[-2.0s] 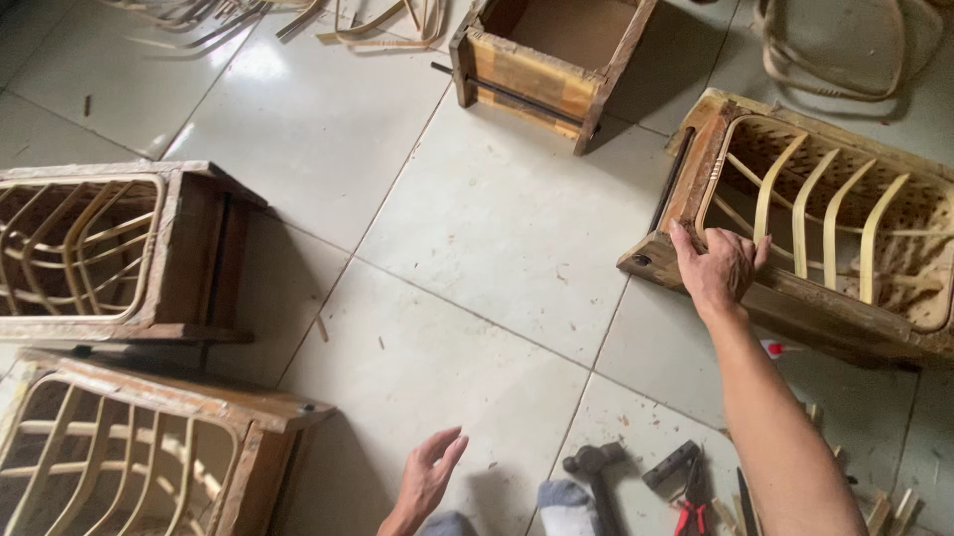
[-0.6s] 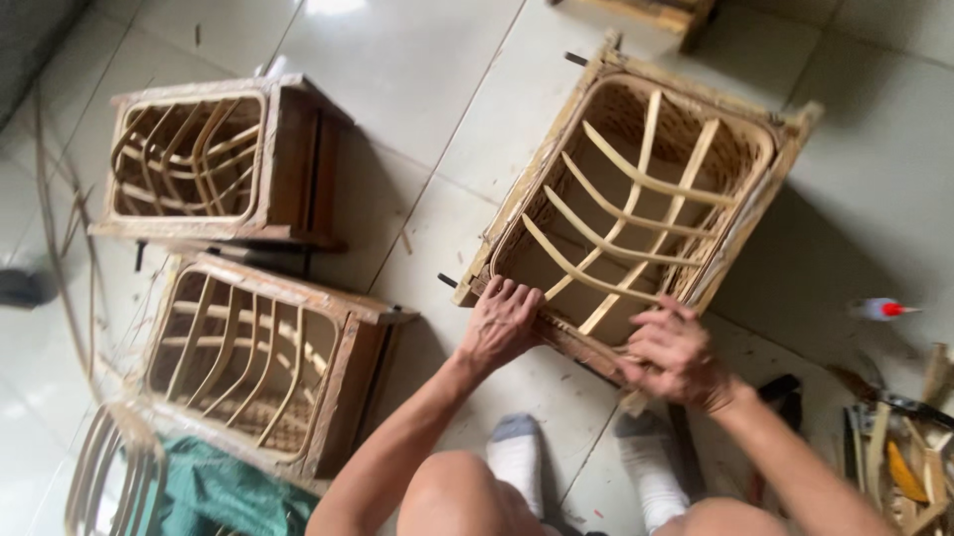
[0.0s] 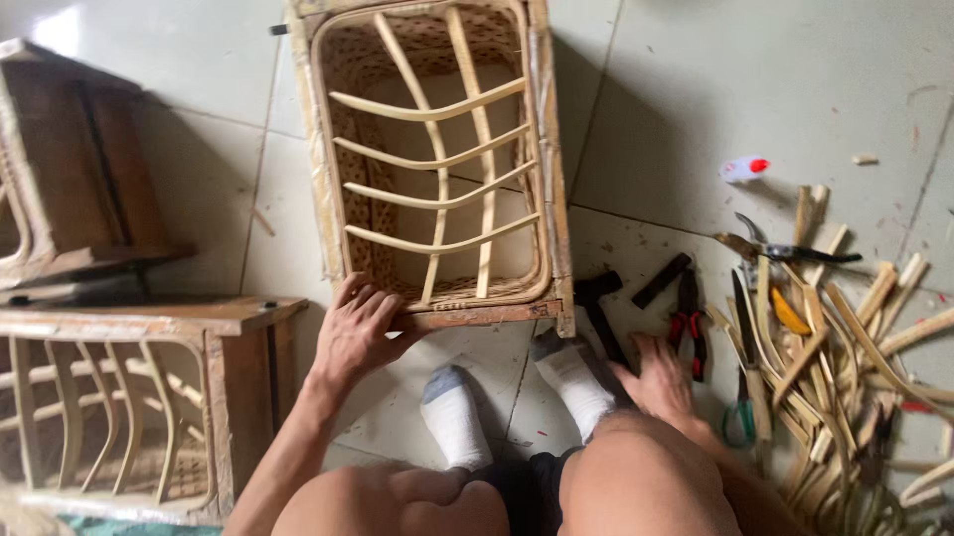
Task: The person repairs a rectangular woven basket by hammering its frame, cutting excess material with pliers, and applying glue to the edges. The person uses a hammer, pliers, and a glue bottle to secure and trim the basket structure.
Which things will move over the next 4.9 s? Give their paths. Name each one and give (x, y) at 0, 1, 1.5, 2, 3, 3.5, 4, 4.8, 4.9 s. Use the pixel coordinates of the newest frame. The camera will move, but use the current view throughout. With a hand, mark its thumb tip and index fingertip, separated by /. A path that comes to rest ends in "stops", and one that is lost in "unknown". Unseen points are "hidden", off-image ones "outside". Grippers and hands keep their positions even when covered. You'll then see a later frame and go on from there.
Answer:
woven basket in wooden frame: (432, 156) (440, 154) (440, 160) (412, 154) (433, 164) (432, 168) (421, 158) (433, 167) (442, 172)
hammer with dark handle: (604, 328) (648, 289) (533, 310) (421, 322) (404, 33) (538, 10) (626, 190) (648, 318) (646, 311)
left hand: (427, 322)/(399, 311) (373, 299)/(354, 265) (374, 300)/(357, 275) (323, 317)/(359, 286) (364, 281)/(357, 255) (363, 284)/(357, 257) (429, 350)/(392, 302) (415, 349)/(434, 309) (415, 349)/(436, 311)
right hand: (616, 364)/(636, 335) (636, 322)/(636, 303) (553, 331)/(526, 296) (441, 338)/(415, 308) (364, 19)/(392, 43) outside/(517, 15) (626, 210)/(620, 204) (665, 356)/(660, 316) (668, 348)/(664, 311)

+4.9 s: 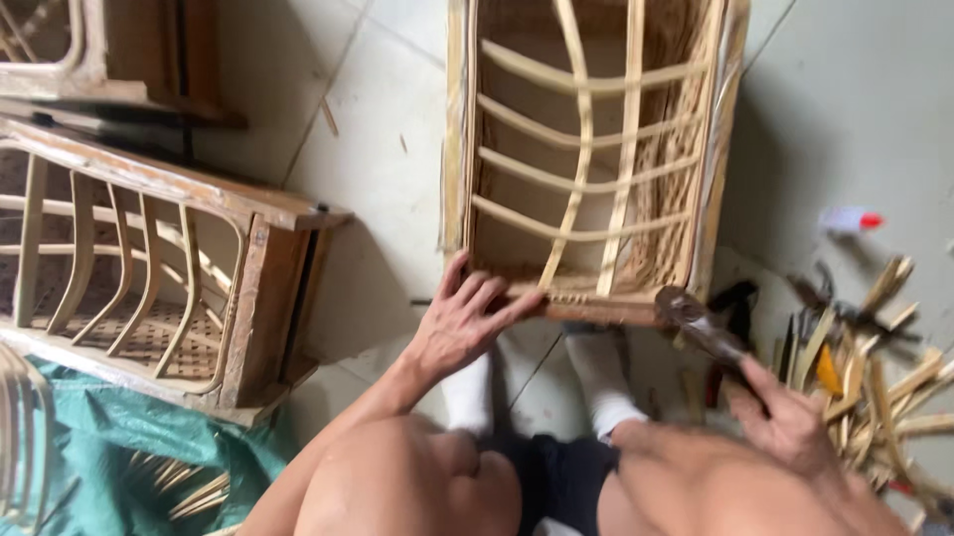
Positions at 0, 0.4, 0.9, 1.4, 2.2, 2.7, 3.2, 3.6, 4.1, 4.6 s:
woven basket in wooden frame: (589, 149) (594, 153) (596, 136) (599, 125) (593, 135) (595, 121) (592, 132) (593, 127) (591, 134) (588, 137)
hammer with dark handle: (723, 347) (669, 339) (564, 328) (524, 199) (520, 118) (538, 228) (842, 139) (797, 122) (783, 297) (757, 300)
left hand: (492, 315)/(538, 288) (498, 311)/(538, 285) (424, 263)/(431, 237) (463, 262)/(450, 242) (469, 246)/(469, 228) (444, 275)/(447, 254) (526, 310)/(520, 275) (520, 309)/(521, 275) (522, 312)/(522, 278) (525, 316)/(525, 277)
right hand: (731, 387)/(741, 352) (694, 378)/(682, 327) (581, 353)/(552, 304) (509, 210)/(494, 173) (522, 141)/(510, 121) (550, 258)/(537, 216) (839, 96)/(813, 123) (788, 81)/(770, 111) (774, 292)/(780, 264) (753, 301)/(739, 319)

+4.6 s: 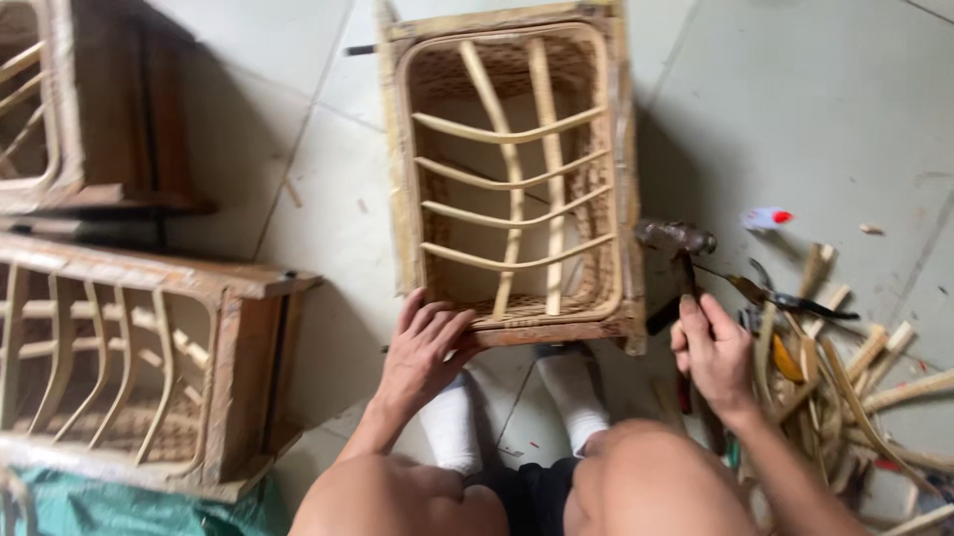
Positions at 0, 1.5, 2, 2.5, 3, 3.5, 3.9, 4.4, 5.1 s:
woven basket in wooden frame: (511, 179) (520, 188) (519, 195) (516, 193) (524, 197) (517, 189) (518, 188) (512, 192) (534, 211)
hammer with dark handle: (692, 305) (634, 191) stops
red-handled pliers: (686, 380) (693, 346) (713, 347) (731, 225) (453, 102) (425, 95) (429, 94) (431, 92) (442, 120)
left hand: (479, 346)/(472, 309) (486, 351)/(478, 321) (488, 356)/(473, 328) (378, 217)/(375, 200) (401, 123)/(393, 106) (398, 118)/(385, 106) (398, 119)/(388, 104) (393, 116)/(383, 102) (414, 99)/(409, 68)
right hand: (685, 306)/(679, 324) (666, 349)/(692, 340) (707, 379)/(728, 358) (735, 286)/(721, 257) (514, 140)/(511, 131) (482, 130)/(483, 126) (489, 129)/(486, 123) (489, 133)/(497, 138) (461, 147)/(463, 155)

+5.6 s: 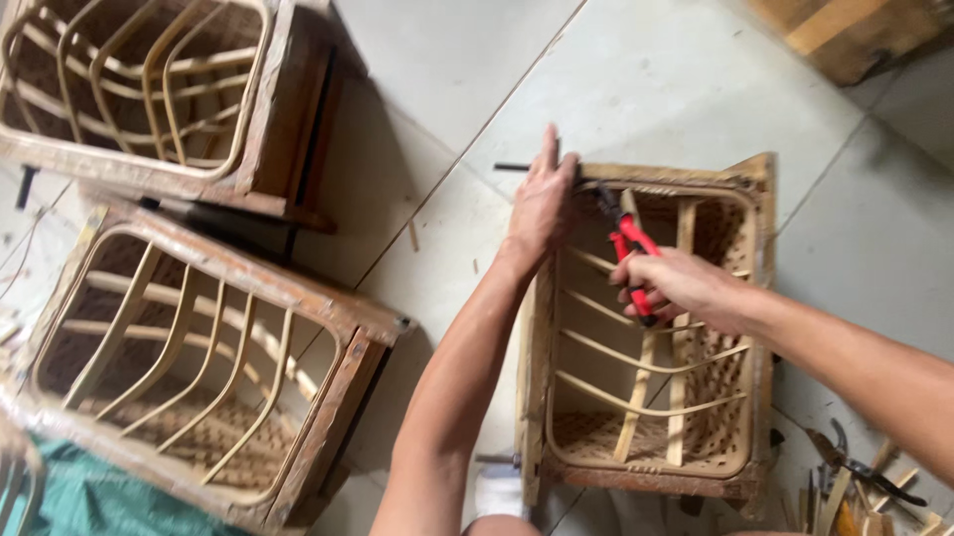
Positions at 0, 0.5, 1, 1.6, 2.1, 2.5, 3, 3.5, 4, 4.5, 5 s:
woven basket in wooden frame: (650, 331) (637, 328) (640, 329) (625, 329) (620, 331) (613, 329) (606, 316) (601, 312) (629, 319) (625, 304) (623, 299)
red-handled pliers: (630, 246) (685, 255) (688, 253) (717, 252) (823, 257) (775, 287) (795, 283) stops
left hand: (564, 198)/(573, 164) (581, 178)/(593, 165) (581, 179)/(600, 155) (633, 188)/(648, 167) (623, 197)/(666, 162) (618, 202)/(662, 176) (621, 215)/(663, 174) (621, 200)/(658, 172) (578, 195)/(615, 166) (582, 181)/(613, 151) (566, 216)/(599, 180)
right hand: (631, 273)/(623, 284) (692, 280)/(666, 283) (700, 283)/(675, 290) (726, 286)/(707, 298) (805, 282)/(798, 298) (762, 279)/(784, 281) (634, 226)/(641, 228) (651, 231)/(645, 206) (607, 220)/(607, 218) (605, 209)/(604, 193) (720, 268)/(720, 242)

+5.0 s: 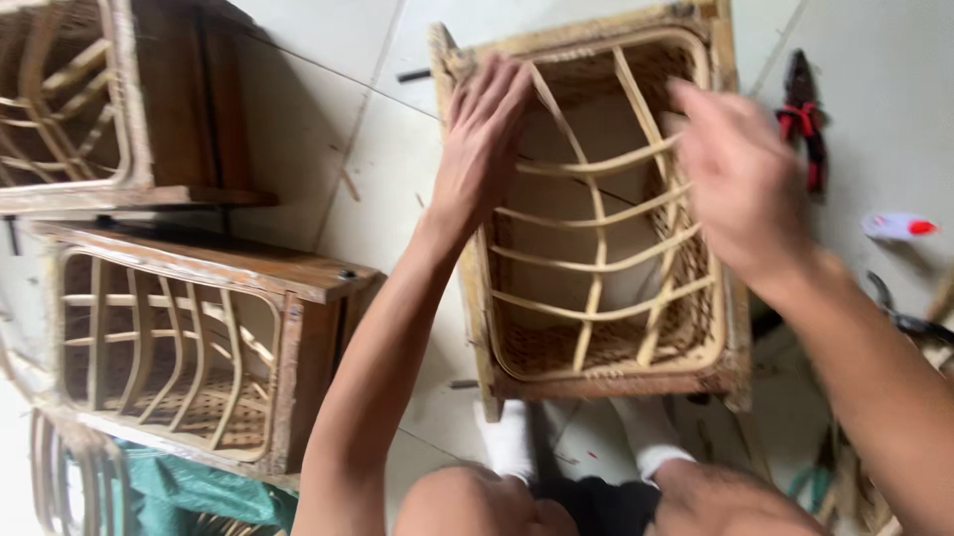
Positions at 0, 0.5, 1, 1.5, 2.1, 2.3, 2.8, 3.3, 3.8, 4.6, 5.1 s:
woven basket in wooden frame: (596, 208) (615, 188) (601, 187) (600, 163) (614, 155) (625, 149) (631, 213) (647, 219) (604, 259) (572, 257) (570, 250)
hammer with dark handle: (786, 221) (786, 221) (786, 221) (786, 221) (786, 221) (786, 221) (786, 221) (786, 221) (786, 221) (871, 211) (754, 186)
left hand: (507, 127)/(528, 70) (541, 379)/(576, 354) (542, 375)/(571, 357) (562, 386)/(573, 347) (468, 69)/outside (462, 74)/(439, 49) (438, 305)/(423, 319) (465, 327)/(438, 301) (461, 343)/(443, 337) (432, 298)/(361, 255) (439, 322)/(393, 271)
right hand: (694, 142)/(691, 105) (726, 361)/(776, 311) (727, 344)/(765, 307) (737, 300)/(772, 252) (780, 254)/(801, 220) (821, 216)/(839, 181) (809, 135)/(871, 90) (846, 186)/(825, 182) (811, 234)/(773, 233) (835, 176)/(869, 164) (740, 166)/(731, 128)

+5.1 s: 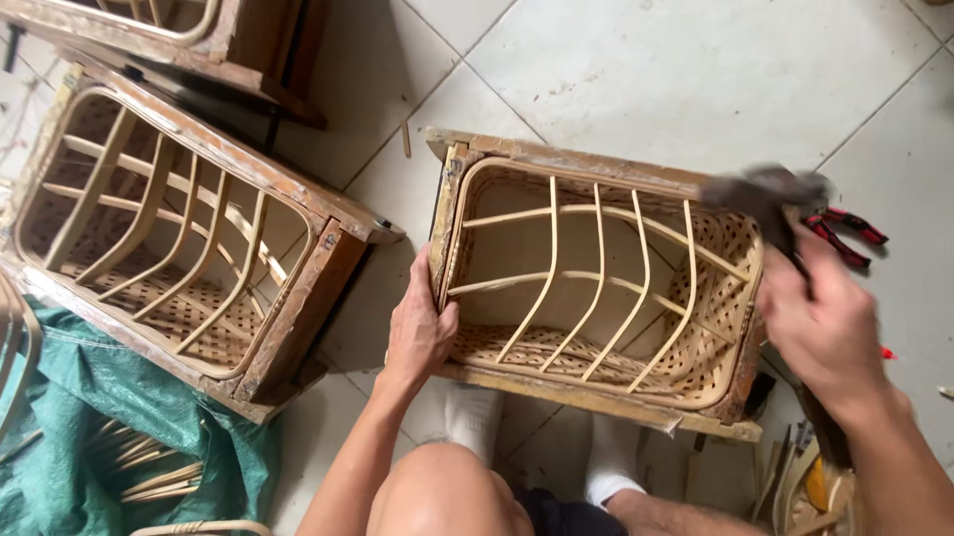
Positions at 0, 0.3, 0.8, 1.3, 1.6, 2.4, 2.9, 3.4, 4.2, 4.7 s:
woven basket in wooden frame: (601, 283) (600, 285) (605, 283) (607, 275) (611, 279) (587, 269) (619, 276) (583, 292) (583, 292) (598, 295)
hammer with dark handle: (794, 283) (759, 249) (673, 226) (603, 198) (512, 184) (685, 469) stops
left hand: (450, 304)/(427, 241) (448, 306)/(424, 247) (447, 304)/(419, 247) (448, 305)/(417, 252) (448, 304)/(415, 249) (431, 379)/(418, 345) (437, 329)/(429, 299) (418, 299)/(399, 275) (567, 236)/(557, 167) (526, 161)/(528, 151)
right hand: (767, 266)/(768, 234) (725, 221)/(719, 196) (652, 212)/(649, 174) (591, 191)/(581, 156) (517, 185)/(507, 149) (693, 391)/(698, 349) (738, 456)/(752, 428) (754, 462)/(765, 442) (776, 248)/(839, 208) unknown

